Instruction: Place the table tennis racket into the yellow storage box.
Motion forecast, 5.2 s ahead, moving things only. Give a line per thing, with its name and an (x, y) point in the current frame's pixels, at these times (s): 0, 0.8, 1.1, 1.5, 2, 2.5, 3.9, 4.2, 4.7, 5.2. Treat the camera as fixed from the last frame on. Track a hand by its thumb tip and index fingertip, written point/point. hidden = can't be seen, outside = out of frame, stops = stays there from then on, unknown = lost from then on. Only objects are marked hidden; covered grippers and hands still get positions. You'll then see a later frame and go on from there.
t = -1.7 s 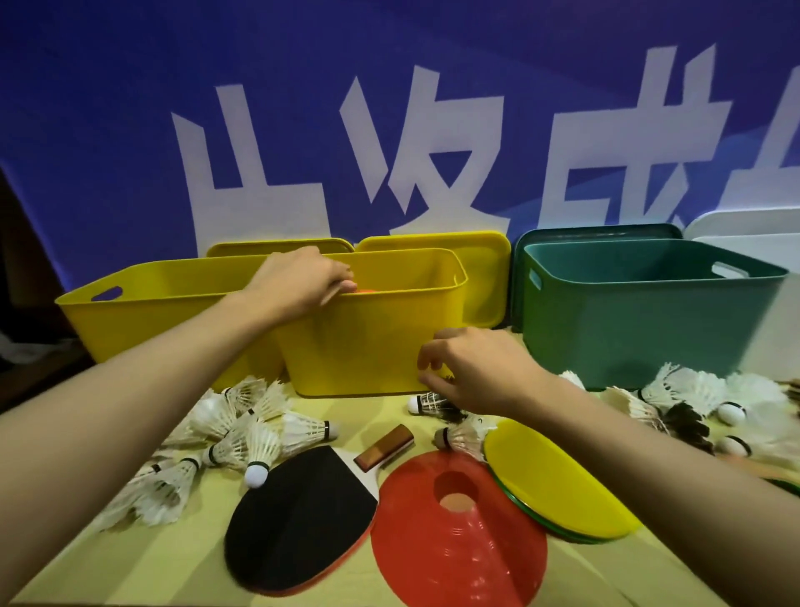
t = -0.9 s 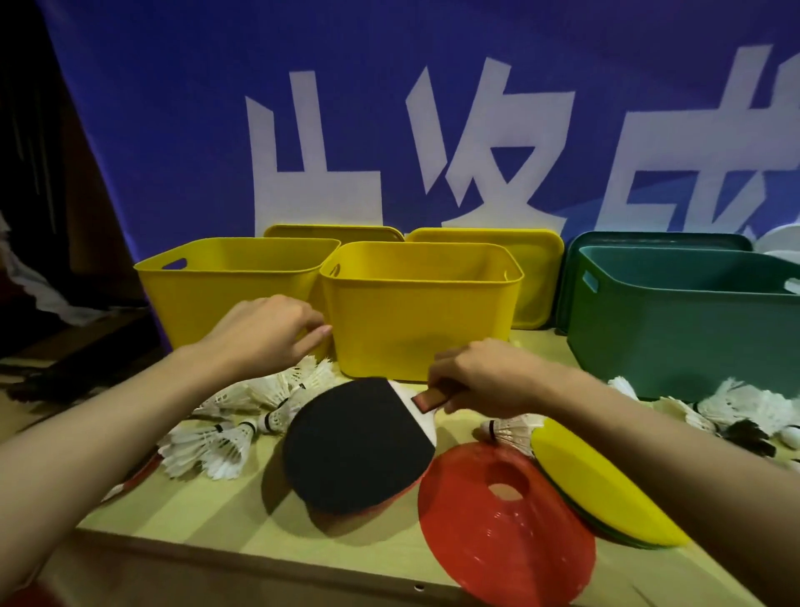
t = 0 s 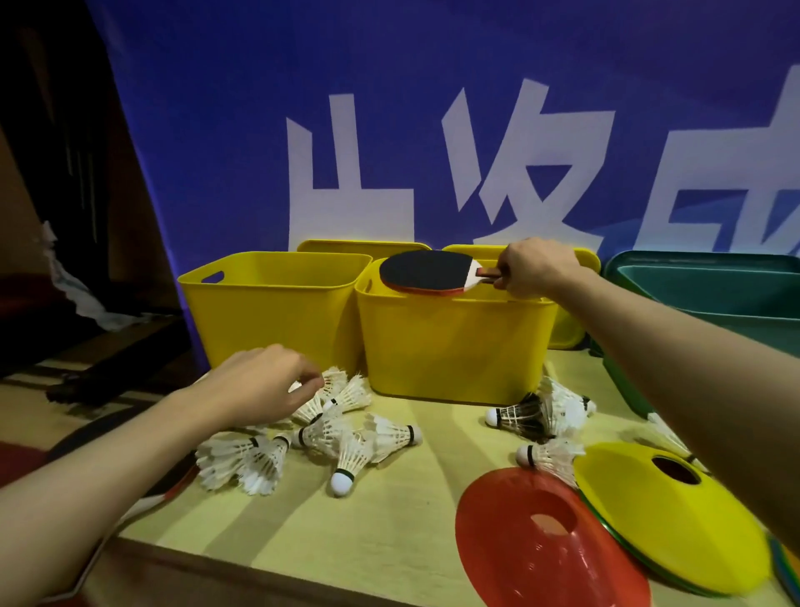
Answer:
black-faced table tennis racket: (100, 432) (100, 432) (100, 441) (100, 453) (107, 443) (325, 278) hidden hidden hidden hidden
black-faced table tennis racket: (172, 478) (172, 478) (172, 478) (172, 478) (172, 478) (172, 478) (172, 478) (142, 464) (150, 436) (275, 274)
left hand: (328, 380)/(318, 385) (329, 384)/(328, 386) (272, 389)/(268, 392) (119, 477)/(59, 467) (65, 471)/(56, 496) (297, 297)/(272, 316) (257, 409)/(232, 410) (160, 496)/(90, 495) (134, 471)/(95, 489) (264, 308)/(213, 346)
right hand: (494, 280)/(510, 273) (470, 283)/(479, 276) (389, 338)/(395, 333) (267, 456)/(272, 445) (302, 449)/(303, 450) (404, 411)/(399, 411) (407, 419)/(400, 417) (357, 446)/(348, 443) (374, 449)/(368, 447) (419, 445)/(411, 441)

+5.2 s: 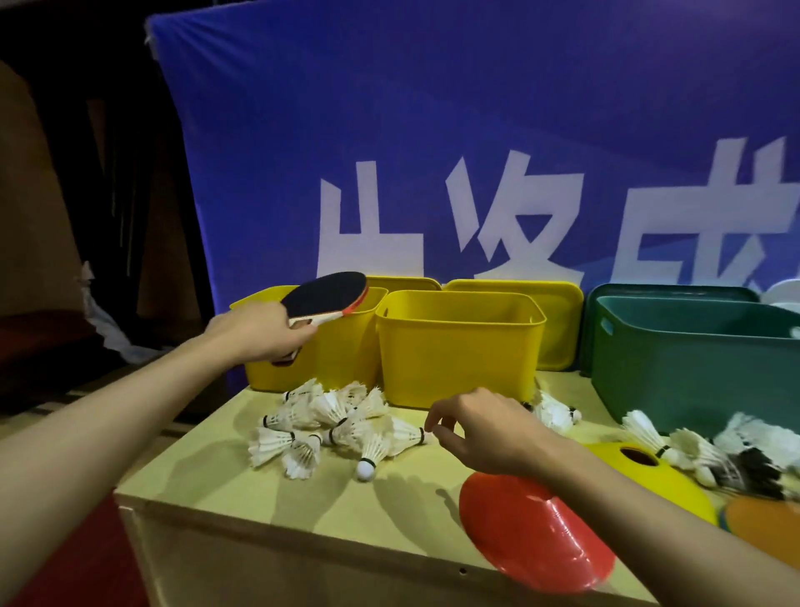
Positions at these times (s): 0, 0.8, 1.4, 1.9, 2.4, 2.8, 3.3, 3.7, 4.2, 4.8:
black-faced table tennis racket: (321, 298) (471, 282) hidden hidden hidden hidden hidden hidden hidden hidden
red-faced table tennis racket: hidden outside outside outside outside outside outside outside outside (487, 301)
left hand: (314, 322)/(276, 351) (455, 296)/(421, 309) (444, 303)/(427, 287) (511, 380)/(507, 371) (653, 416)/(646, 415) (751, 440)/(737, 436) (769, 443)/(758, 444) (736, 437)/(727, 439) (635, 416)/(627, 420) (446, 435)/(444, 444)
right hand: (432, 423)/(425, 424) (572, 415)/(561, 417) (578, 416)/(568, 418) (620, 428)/(612, 427) outside outside outside outside (779, 365)/(754, 343) (450, 295)/(448, 291)

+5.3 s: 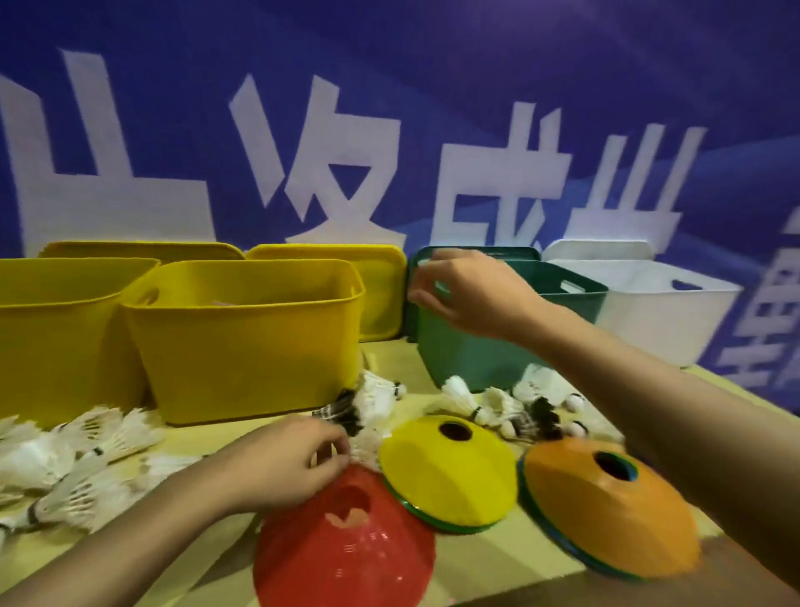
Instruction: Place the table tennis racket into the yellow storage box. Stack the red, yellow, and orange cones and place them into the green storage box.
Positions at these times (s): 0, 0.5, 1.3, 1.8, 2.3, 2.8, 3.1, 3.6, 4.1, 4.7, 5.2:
red-faced table tennis racket: (702, 421) (702, 421) (552, 331) (292, 272) (287, 300) (287, 300) (287, 300) (287, 300) (287, 300) (287, 300) hidden
red disc cone: (345, 541) (345, 541) (345, 541) (345, 541) (345, 541) (336, 534) (335, 458) (457, 270) hidden hidden hidden
yellow disc cone: (449, 468) (449, 468) (449, 468) (449, 468) (449, 468) (449, 469) (459, 463) (458, 467) (546, 393) (515, 335) (512, 282)
left hand: (356, 455)/(349, 460) (481, 429)/(477, 435) (375, 457)/(374, 463) (170, 507)/(178, 513) (295, 515)/(301, 487) (351, 513)/(336, 500) (346, 433)/(332, 434) (476, 253)/(454, 258) (479, 261)/(482, 262) (467, 309)/(470, 327) (451, 291)/(450, 312)
right hand: (410, 294)/(413, 290) (683, 401)/(674, 383) (483, 312)/(484, 301) (228, 275)/(236, 261) (322, 319)/(322, 311) (458, 496)/(467, 454) (459, 464)/(451, 430) (477, 467)/(482, 444) (560, 377)/(573, 367) (527, 306)/(536, 305) (516, 260)/(522, 246)

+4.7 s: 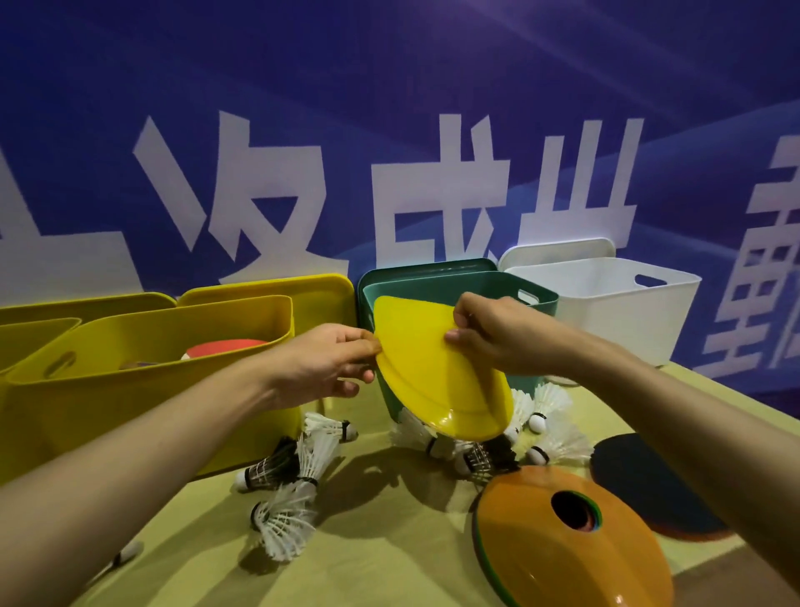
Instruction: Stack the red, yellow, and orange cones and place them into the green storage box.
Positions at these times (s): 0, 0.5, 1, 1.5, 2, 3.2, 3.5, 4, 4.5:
yellow disc cone: (442, 365) (454, 300) hidden hidden hidden hidden hidden hidden hidden
yellow disc cone: hidden (399, 382) (402, 357) (383, 364) (405, 338) (438, 312) hidden hidden hidden
yellow-topped stack of disc cones: hidden hidden hidden hidden hidden (351, 339) (372, 319) (443, 298) hidden
left hand: (384, 344)/(393, 362) (360, 328)/(361, 351) (377, 280)/(376, 299) (373, 281)/(380, 303) (370, 255)/(374, 277) (313, 265)/(326, 287) (331, 256)/(346, 272) (380, 255)/(380, 259) (489, 414)/(483, 423)
right hand: (447, 334)/(459, 331) (451, 278)/(459, 262) (463, 325)/(453, 326) (475, 322)/(467, 336) (474, 320)/(471, 335) (475, 296)/(472, 328) (435, 312)/(434, 341) (503, 264)/(525, 290) (539, 421)/(563, 429)

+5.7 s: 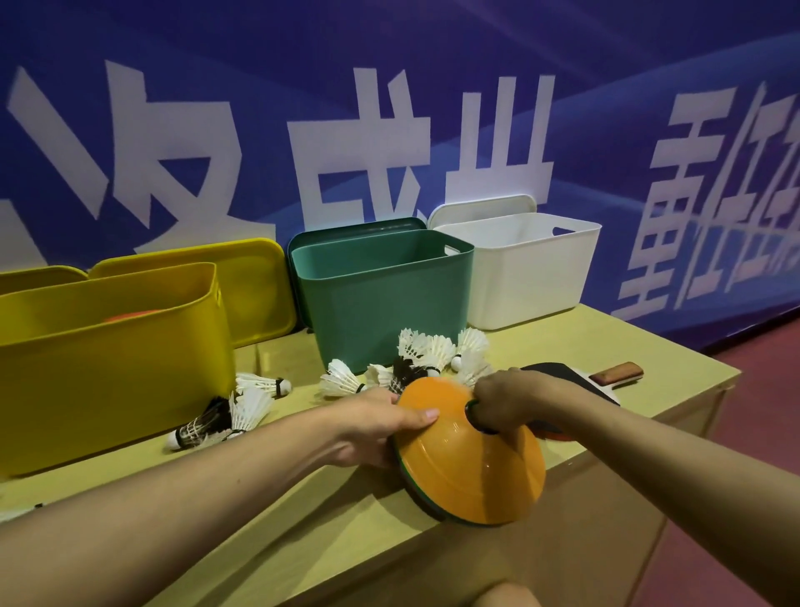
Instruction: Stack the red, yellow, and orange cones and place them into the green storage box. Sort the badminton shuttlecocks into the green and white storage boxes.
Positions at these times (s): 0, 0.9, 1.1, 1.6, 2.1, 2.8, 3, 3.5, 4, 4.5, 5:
orange-topped stack of disc cones: (470, 448) (373, 238) (371, 234) (366, 267) hidden hidden hidden hidden hidden hidden hidden
white shuttlecock: (472, 369) (472, 369) (472, 369) (472, 369) (472, 369) (505, 251) (512, 217) hidden hidden hidden hidden
black shuttlecock: (406, 373) (406, 373) (406, 373) (406, 373) (406, 373) (431, 388) (440, 382) (464, 307) (503, 195) hidden hidden
white shuttlecock: (469, 347) (469, 347) (469, 347) (469, 347) (469, 347) (469, 347) (469, 347) (469, 347) (469, 347) (477, 343) (510, 205)
white shuttlecock: (411, 345) (411, 345) (411, 345) (411, 345) (411, 345) (411, 345) (411, 345) (411, 345) (411, 345) (411, 345) (428, 347)
left hand: (443, 418)/(423, 416) (324, 220)/(313, 244) (325, 230)/(318, 243) (329, 233)/(320, 249) (377, 298)/(377, 303) (425, 412)/(411, 401) (439, 407)/(425, 393) (465, 335)/(445, 330) (507, 212)/(478, 224) (482, 222)/(469, 233) (456, 349)/(435, 340)
right hand: (469, 410)/(492, 419) (430, 230)/(427, 245) (422, 223)/(424, 237) (427, 233)/(441, 243) (453, 291)/(460, 297) (508, 244)/(516, 241) (518, 204)/(518, 210) (517, 264)/(519, 263) (485, 343)/(492, 335) (484, 339)/(489, 341) (518, 200)/(522, 201)

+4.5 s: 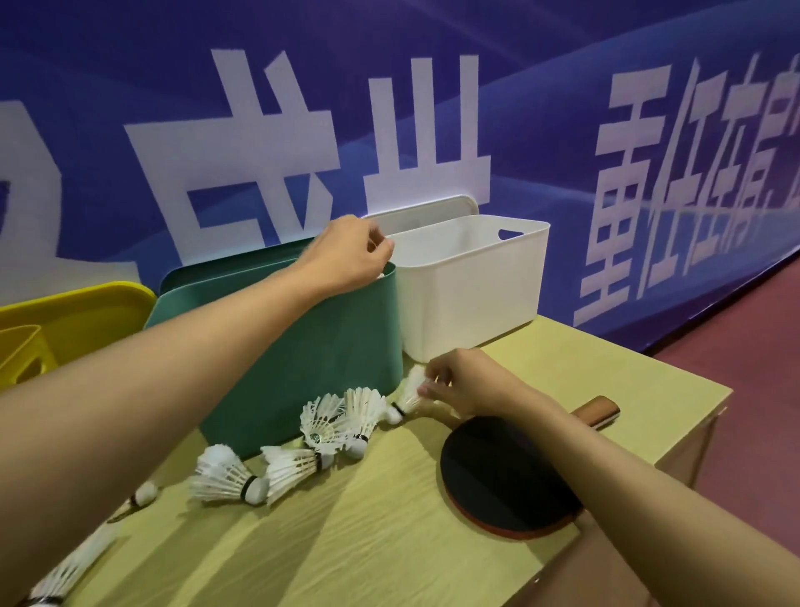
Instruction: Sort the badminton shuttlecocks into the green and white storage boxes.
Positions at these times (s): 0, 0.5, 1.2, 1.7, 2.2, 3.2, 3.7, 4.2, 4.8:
white shuttlecock: (410, 393) (428, 212) hidden hidden hidden hidden hidden hidden hidden
white shuttlecock: (361, 419) (361, 419) (382, 378) (400, 344) (425, 245) hidden hidden hidden hidden
white shuttlecock: (324, 422) (347, 414) (377, 404) (332, 425) (359, 420) hidden hidden hidden hidden
white shuttlecock: (294, 468) (294, 468) (294, 468) (294, 468) (294, 468) (294, 468) (298, 466) (322, 341) hidden
white shuttlecock: (226, 478) (226, 478) (226, 478) (226, 478) (226, 478) (226, 478) (226, 478) (237, 486) (282, 443)
left hand: (394, 237)/(383, 252) (371, 416)/(347, 403) (390, 418)/(353, 384) (342, 443)/(336, 380) (364, 428)/(356, 383) (349, 264)/(332, 278) (184, 482)/(188, 452) (239, 470)/(230, 446) (287, 430)/(285, 407)
right hand: (419, 386)/(427, 386) (438, 204)/(444, 205) (393, 337)/(410, 330) (389, 342)/(404, 342) (428, 229)/(439, 222) (412, 367)/(410, 371) (293, 492)/(300, 437) (313, 380)/(325, 345) (423, 243)/(445, 229)

